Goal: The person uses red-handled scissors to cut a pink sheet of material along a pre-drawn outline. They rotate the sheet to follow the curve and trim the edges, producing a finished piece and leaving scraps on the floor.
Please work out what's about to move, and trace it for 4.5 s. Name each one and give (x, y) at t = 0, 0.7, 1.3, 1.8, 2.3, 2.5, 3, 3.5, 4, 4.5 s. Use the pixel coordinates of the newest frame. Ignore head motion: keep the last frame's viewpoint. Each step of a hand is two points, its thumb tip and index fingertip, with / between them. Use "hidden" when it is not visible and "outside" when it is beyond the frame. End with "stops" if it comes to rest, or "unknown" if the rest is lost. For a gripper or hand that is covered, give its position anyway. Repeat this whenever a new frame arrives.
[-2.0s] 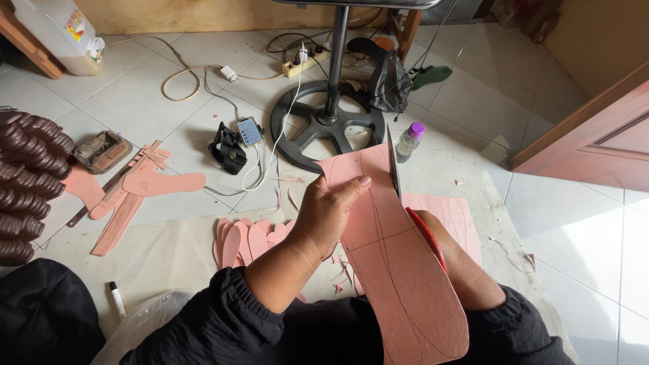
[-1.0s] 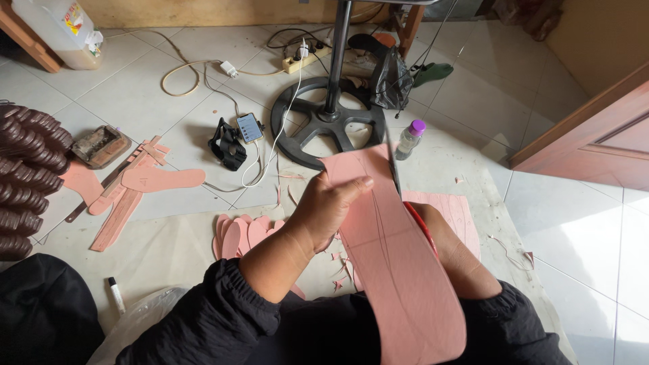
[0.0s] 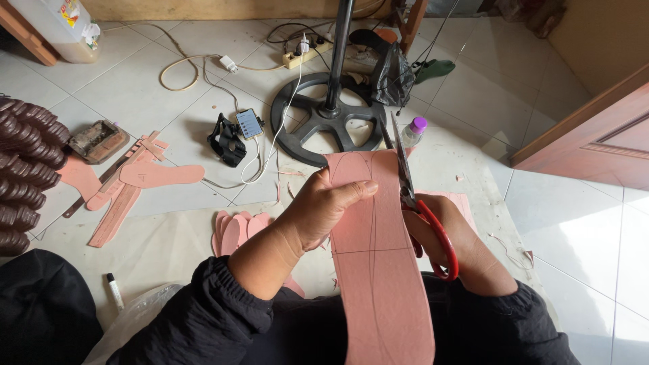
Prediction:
pink sheet with drawn outlines: (373, 255) (383, 266) (382, 266) (354, 258) (358, 255) (357, 257) (350, 258) (346, 254) (364, 220) (373, 197)
red-handled scissors: (412, 200) (417, 205) (417, 207) (421, 206) (420, 201) (420, 202) (420, 207) (439, 185) (411, 191) (482, 152)
left hand: (371, 185)/(379, 175) (379, 194)/(386, 182) (380, 196)/(384, 188) (369, 193)/(377, 180) (371, 191)/(374, 182) (372, 191)/(371, 182) (368, 193)/(378, 180) (368, 195)/(372, 182) (363, 170)/(366, 158) (362, 198)/(368, 172)
right hand: (402, 217)/(402, 227) (411, 221)/(402, 223) (413, 225)/(412, 232) (410, 219)/(421, 236) (411, 224)/(416, 230) (409, 221)/(416, 228) (411, 223)/(418, 232) (420, 198)/(417, 211) (388, 203)/(392, 213) (446, 164)/(441, 162)

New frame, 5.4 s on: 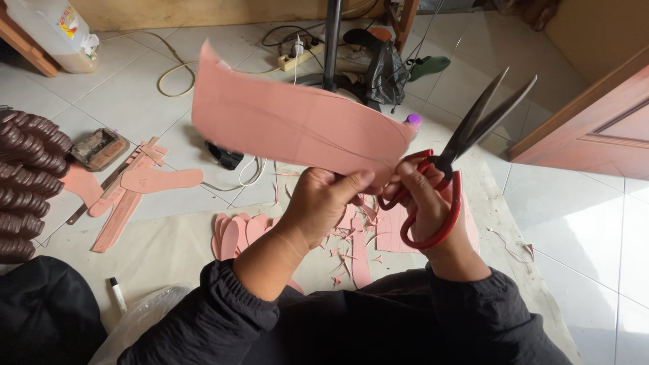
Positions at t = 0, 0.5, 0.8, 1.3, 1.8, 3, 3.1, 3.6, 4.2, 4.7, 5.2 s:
pink sheet with drawn outlines: (289, 124) (269, 149) (267, 154) (272, 158) (263, 131) (285, 124) (285, 124) (297, 116) (312, 84) (329, 81) (338, 79)
red-handled scissors: (442, 164) (372, 191) (371, 189) (373, 186) (385, 184) (394, 193) (394, 194) (405, 194) (398, 187) (404, 188) (406, 193)
left hand: (367, 173)/(375, 174) (351, 155)/(358, 158) (349, 156)/(358, 152) (351, 153)/(352, 145) (339, 145)/(348, 144) (358, 164)/(370, 158) (359, 164)/(370, 157) (363, 165)/(373, 154) (359, 143)/(368, 144) (372, 149)/(377, 149) (366, 154)/(372, 152)
right hand: (410, 171)/(396, 176) (353, 197)/(350, 210) (349, 192)/(352, 207) (354, 185)/(357, 210) (363, 191)/(363, 202) (379, 197)/(387, 230) (379, 199)/(389, 230) (390, 205)/(406, 229) (380, 195)/(389, 214) (390, 194)/(392, 216) (388, 200)/(404, 226)

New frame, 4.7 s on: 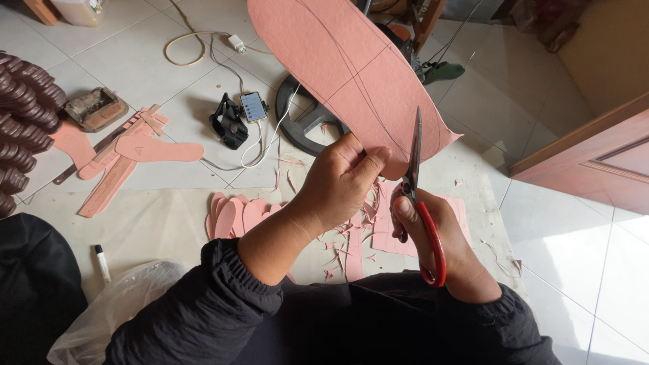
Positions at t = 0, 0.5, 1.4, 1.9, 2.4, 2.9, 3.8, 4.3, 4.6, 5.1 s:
pink sheet with drawn outlines: (354, 76) (362, 75) (367, 82) (367, 79) (368, 86) (365, 95) (376, 106) (367, 104) (356, 108) (376, 127)
red-handled scissors: (412, 194) (411, 199) (402, 195) (405, 195) (406, 198) (399, 204) (399, 211) (396, 207) (396, 207) (407, 211)
left hand: (387, 151)/(391, 151) (380, 155)/(385, 153) (377, 158)/(383, 155) (377, 158)/(383, 156) (376, 161)/(381, 165) (359, 134)/(359, 140) (368, 143)/(376, 142) (362, 143)/(371, 150) (351, 136)/(359, 139) (367, 153)/(377, 143)
right hand: (398, 198)/(394, 220) (394, 204)/(404, 230) (391, 199)/(394, 225) (391, 200)/(405, 232) (390, 206)/(408, 238) (386, 208)/(404, 246) (384, 215)/(398, 249) (378, 208)/(398, 246) (380, 211)/(402, 245) (392, 228)/(406, 256)

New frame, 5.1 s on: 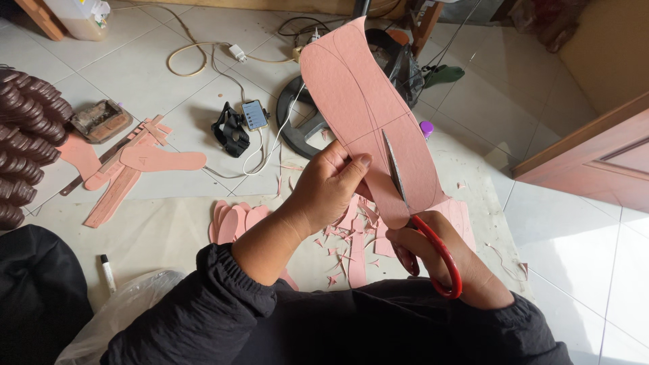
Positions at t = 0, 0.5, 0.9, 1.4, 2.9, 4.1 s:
pink sheet with drawn outlines: (375, 130) (373, 125) (364, 136) (370, 141) (377, 143) (368, 143)
left hand: (367, 157)/(378, 146) (367, 154)/(377, 146) (355, 143)/(361, 139) (356, 150)/(363, 156) (368, 156)/(375, 152) (351, 147)/(364, 152)
right hand: (394, 232)/(410, 261) (393, 228)/(400, 244) (387, 231)/(403, 258) (389, 236)/(400, 263) (386, 233)/(399, 253) (382, 237)/(392, 245)

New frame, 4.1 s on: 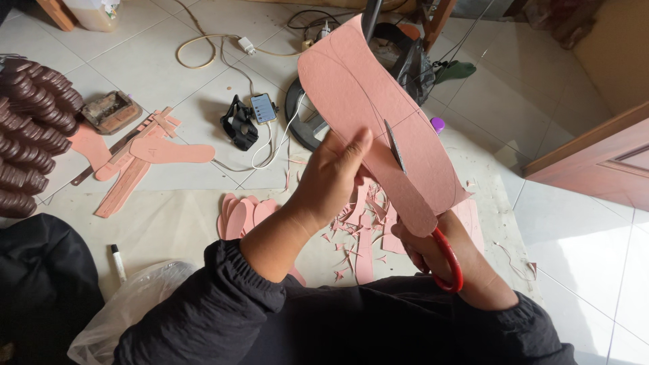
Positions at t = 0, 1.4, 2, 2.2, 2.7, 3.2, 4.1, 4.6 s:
pink sheet with drawn outlines: (383, 130) (348, 105) (342, 126) (345, 132) (350, 145) (364, 151) (381, 153) (373, 152)
red-handled scissors: (421, 208) (397, 224) (422, 232) (402, 232) (386, 219) (388, 211) (401, 203) (395, 197)
left hand: (367, 133)/(378, 139) (334, 118)/(341, 114) (331, 132)/(331, 135) (337, 140)/(334, 136) (331, 145)/(335, 157) (349, 152)/(359, 159) (366, 154)/(377, 157) (360, 153)/(370, 158)
right hand: (395, 228)/(405, 236) (384, 239)/(392, 264) (410, 245)/(427, 280) (392, 246)/(402, 277) (379, 236)/(375, 263) (379, 232)/(378, 240) (382, 223)/(384, 235) (376, 221)/(378, 231)

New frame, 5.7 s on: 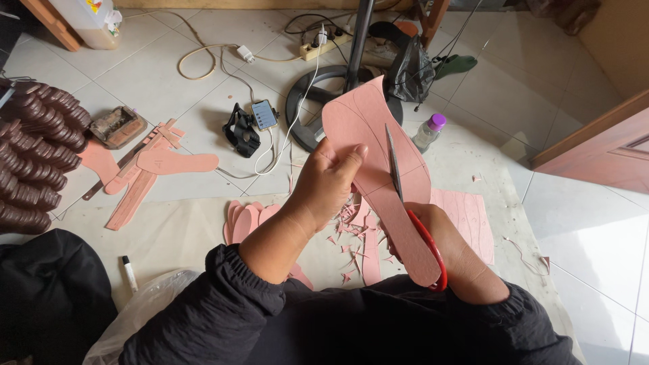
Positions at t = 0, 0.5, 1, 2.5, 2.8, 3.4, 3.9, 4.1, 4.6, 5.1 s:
pink sheet with drawn outlines: (385, 177) (382, 178) (380, 173) (396, 199) (397, 208) (394, 206) (396, 211) (396, 228) (392, 233) (378, 231)
left hand: (363, 148)/(364, 148) (361, 148)/(362, 144) (359, 145)/(358, 146) (384, 167)/(375, 174) (386, 176)/(376, 183) (384, 174)/(375, 178) (390, 175)/(384, 173) (391, 195)/(389, 194) (390, 197)/(389, 195) (369, 166)/(374, 165)
right hand: (388, 233)/(390, 234) (392, 234)/(393, 235) (394, 222)/(393, 230) (406, 224)/(404, 229) (411, 219)/(412, 229) (411, 220)/(412, 230) (407, 222)/(408, 234) (410, 226)/(410, 239) (412, 233)/(414, 247) (398, 232)/(398, 242)

